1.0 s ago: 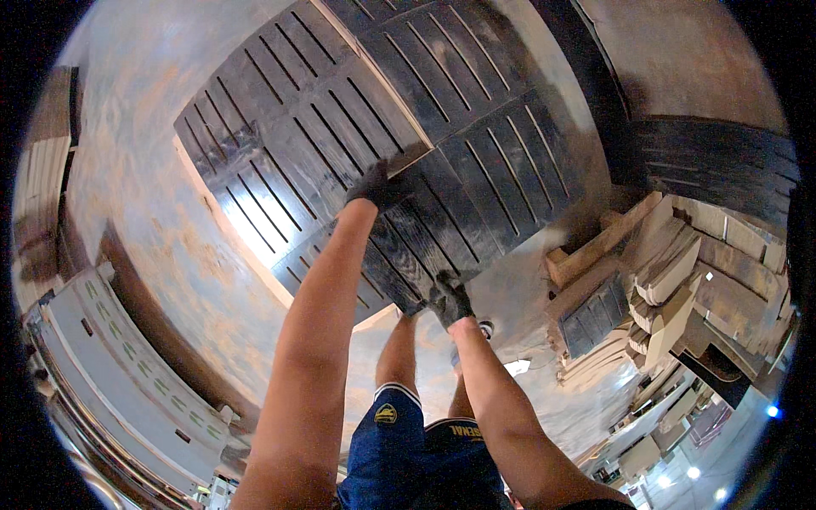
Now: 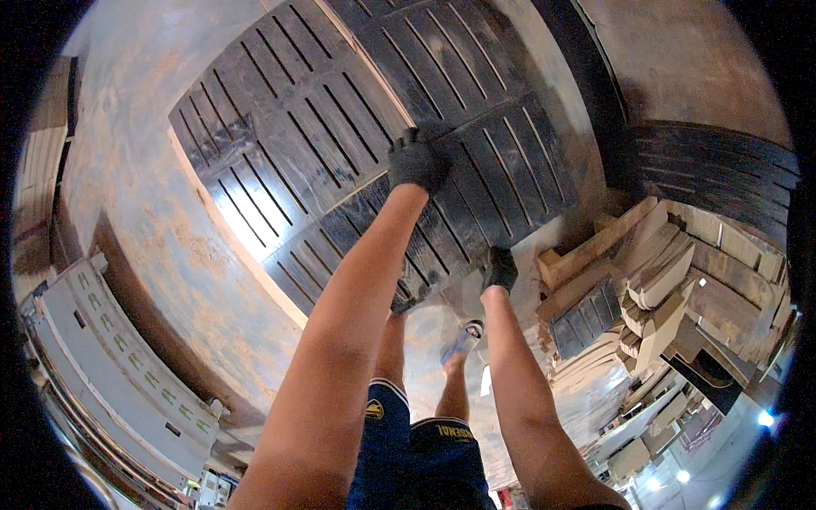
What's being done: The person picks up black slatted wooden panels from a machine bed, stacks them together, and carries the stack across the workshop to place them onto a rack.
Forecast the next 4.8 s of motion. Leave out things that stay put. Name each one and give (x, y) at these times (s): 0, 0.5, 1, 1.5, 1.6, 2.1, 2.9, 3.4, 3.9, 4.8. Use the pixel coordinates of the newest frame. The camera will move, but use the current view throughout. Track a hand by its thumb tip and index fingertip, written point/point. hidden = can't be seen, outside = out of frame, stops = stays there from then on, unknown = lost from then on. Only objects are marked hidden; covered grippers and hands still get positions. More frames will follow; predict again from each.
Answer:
black slatted wooden panel: (467, 201) (461, 198) (449, 203) (545, 237) (545, 237) (545, 237) hidden hidden hidden hidden
left hand: (446, 153)/(424, 131) (364, 264)/(336, 270) (378, 266)/(371, 256) (313, 316)/(309, 308) (321, 315)/(317, 309) (538, 354)/(540, 345) (553, 393)/(554, 388) (554, 406)/(553, 401) (549, 422)/(548, 414) (542, 449)/(542, 444)
right hand: (499, 247)/(501, 242) (510, 228)/(507, 225) (490, 232)/(489, 229) (457, 379)/(465, 371) (454, 418)/(463, 409) (427, 425)/(424, 422) (406, 422)/(402, 419) (448, 441)/(444, 437) (476, 477)/(472, 474) (461, 457)/(462, 454)

